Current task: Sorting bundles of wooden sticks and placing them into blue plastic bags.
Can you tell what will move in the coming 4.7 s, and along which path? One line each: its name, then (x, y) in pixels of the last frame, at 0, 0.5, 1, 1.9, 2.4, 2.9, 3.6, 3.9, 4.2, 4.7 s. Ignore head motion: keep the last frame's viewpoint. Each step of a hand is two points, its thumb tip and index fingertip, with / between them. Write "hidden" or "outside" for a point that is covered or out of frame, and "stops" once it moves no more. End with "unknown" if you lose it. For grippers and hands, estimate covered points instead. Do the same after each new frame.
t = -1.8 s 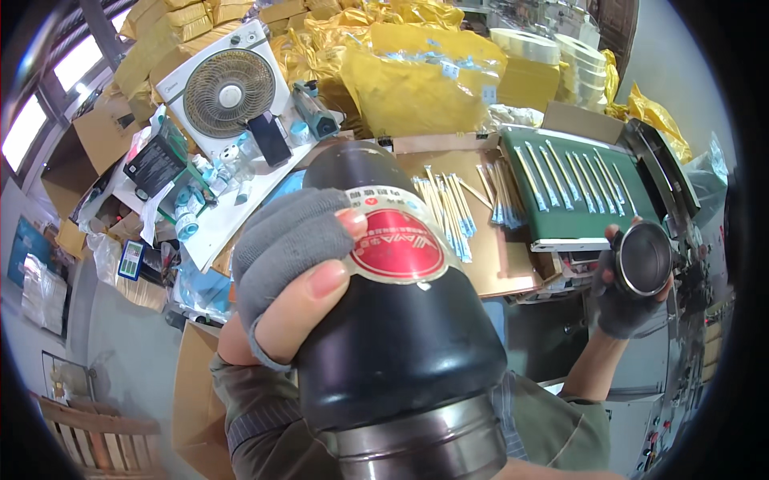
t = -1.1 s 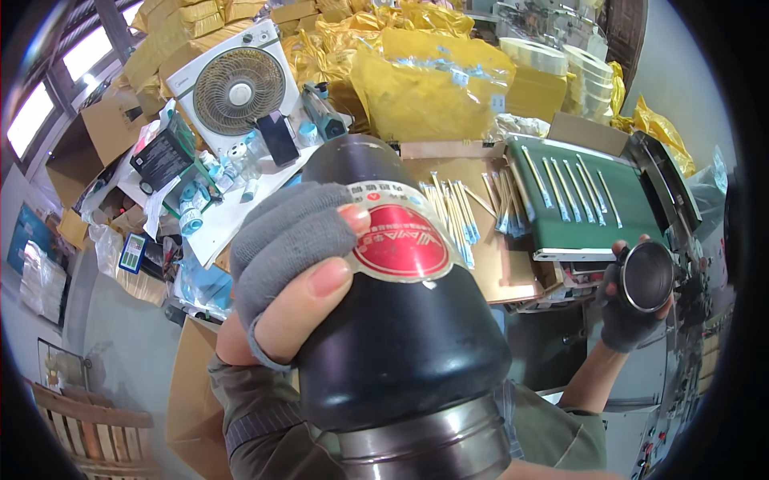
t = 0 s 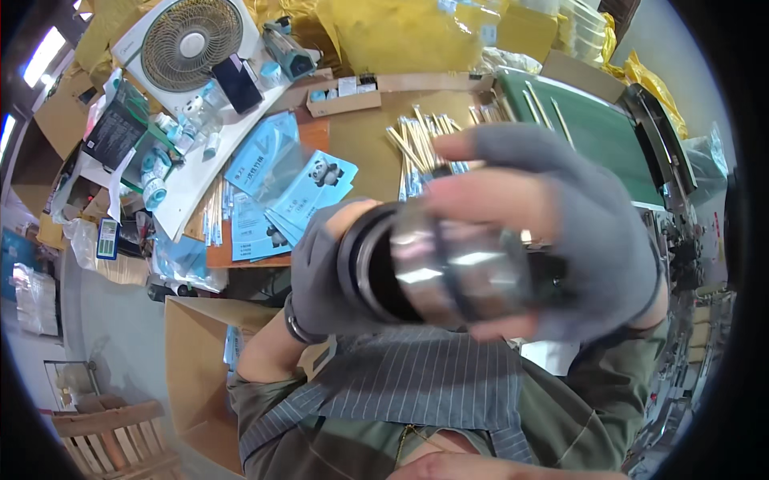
black thermos with red label: (375, 264) (355, 238) (178, 197) (151, 197) stops
steel thermos lid: (459, 264) (346, 213) (141, 179) (122, 182) stops
bundle of wrapped wooden chopsticks: (427, 144) (427, 144) (427, 144) (427, 144) (453, 91) (435, 152) (418, 246) (413, 248) (401, 255) (418, 256)
blue panda plastic bag: (312, 192) (312, 192) (312, 192) (312, 192) (312, 192) (312, 192) (309, 195) (313, 199) (357, 205) (380, 197)
left hand: (405, 297)/(368, 209) (375, 272)/(347, 203) (195, 192)/(163, 183) (346, 183)/(345, 178) (425, 142)/(417, 148) (432, 204)/(426, 174) (310, 219)/(301, 220) (297, 210)/(292, 227) (361, 225)/(360, 230) (378, 232)/(382, 218)
right hand: (490, 328)/(466, 201) (392, 247)/(352, 182) (498, 181)/(488, 159) (475, 125)/(501, 124) (425, 136)/(418, 138) (413, 172)/(419, 136) (421, 216)/(413, 219) (410, 218)/(401, 218) (377, 224)/(356, 215) (383, 229)/(376, 228)

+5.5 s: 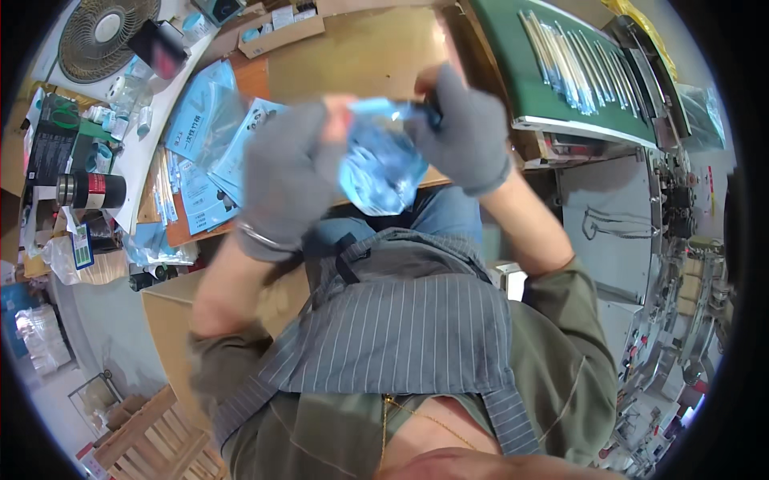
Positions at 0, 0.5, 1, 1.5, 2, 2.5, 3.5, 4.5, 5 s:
bundle of wrapped wooden chopsticks: (382, 168) (342, 168) (174, 344) (266, 359) hidden hidden hidden hidden hidden
blue panda plastic bag: (382, 156) (333, 164) (178, 367) (266, 364) hidden hidden hidden hidden hidden
bundle of wrapped wooden chopsticks: hidden hidden hidden hidden (448, 73) (449, 71) (369, 81) stops
left hand: (338, 120)/(342, 106) (341, 144)/(360, 175) (170, 380)/(173, 355) (256, 377)/(259, 380) (180, 234)/(176, 224) (368, 103)/(352, 87) (356, 87)/(331, 73) stops
right hand: (407, 111)/(423, 94) (366, 103)/(349, 104) (338, 205)/(314, 191) (364, 175)/(355, 164) (377, 167)/(375, 138) (446, 64)/(471, 56) (410, 145)/(426, 122) stops

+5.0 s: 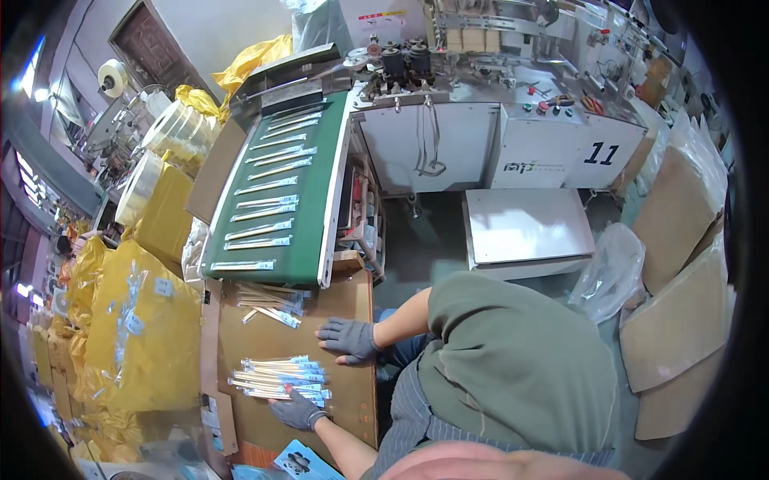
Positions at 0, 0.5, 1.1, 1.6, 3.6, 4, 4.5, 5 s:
bundle of wrapped wooden chopsticks: (280, 379) (280, 379) (280, 379) (280, 379) (293, 376) (271, 404) (374, 410) (375, 416)
left hand: (284, 387)/(268, 399) (286, 386)/(270, 399) (286, 387)/(270, 399) (292, 383)/(275, 395) (269, 375)/(277, 371) (294, 398)/(256, 395) (344, 426)/(341, 408) (325, 479)/outside
right hand: (340, 362)/(323, 344) (342, 361)/(324, 343) (341, 360)/(325, 342) (333, 356)/(314, 336) (265, 379)/(274, 376) (280, 410)/(234, 383) (322, 423)/(328, 427) (319, 418)/(328, 419)

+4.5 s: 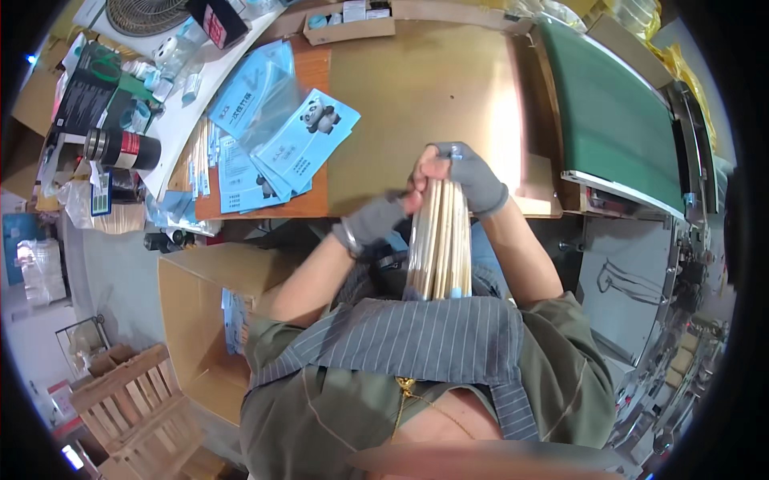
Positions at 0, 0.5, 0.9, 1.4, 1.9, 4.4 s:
bundle of wrapped wooden chopsticks: (440, 234) (438, 237) (434, 240) (437, 241) (425, 244) hidden
blue panda plastic bag: (308, 138) (301, 135) (313, 138) (291, 115) (390, 147) hidden
left hand: (412, 193)/(422, 180) (293, 152)/(288, 160) (312, 150)/(301, 156) (297, 136)/(288, 138) (387, 172)/(389, 151) (196, 308)/(193, 304)
right hand: (429, 172)/(416, 176) (433, 167)/(427, 175) (418, 168)/(415, 174) (422, 173)/(402, 167) (400, 177)/(389, 173) (432, 187)/(428, 165)

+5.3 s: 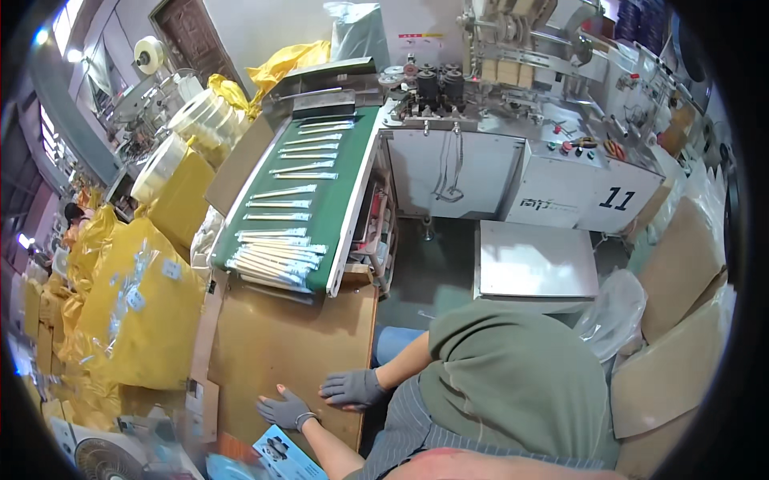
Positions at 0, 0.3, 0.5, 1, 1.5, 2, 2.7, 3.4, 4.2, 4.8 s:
bundle of wrapped wooden chopsticks: (276, 262) (276, 262) (276, 262) (276, 262) (276, 262) (276, 262) (271, 366) (272, 377) stops
right hand: (346, 408)/(328, 402) (346, 406)/(328, 401) (345, 406)/(328, 400) (345, 405)/(330, 401) (345, 406)/(332, 402) (349, 407)/(332, 401) (271, 349)/(269, 338) (332, 365)/(322, 352) stops

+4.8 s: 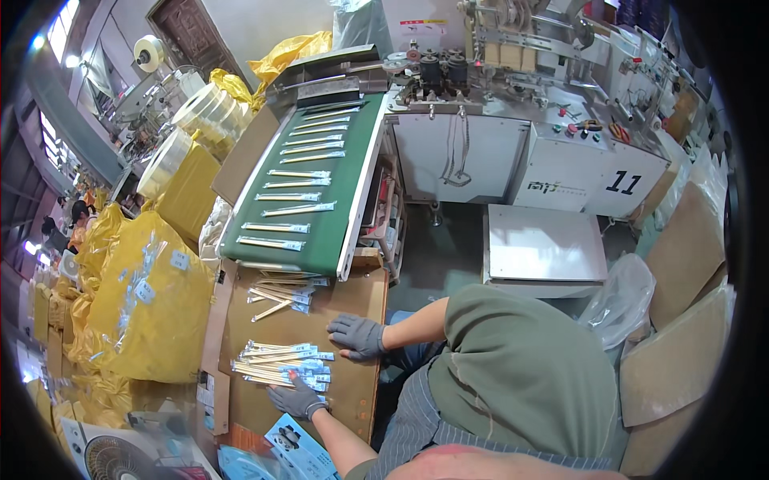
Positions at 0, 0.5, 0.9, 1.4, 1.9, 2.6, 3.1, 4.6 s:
bundle of wrapped wooden chopsticks: (282, 365) (282, 365) (282, 365) (282, 365) (282, 365) (286, 337) (289, 363) (379, 408)
right hand: (343, 353)/(332, 338) (344, 353)/(334, 338) (344, 353)/(334, 338) (346, 355)/(335, 340) (312, 282)/(296, 260) (274, 307)/(261, 276) (266, 364)/(272, 359) (322, 405)/(329, 407)

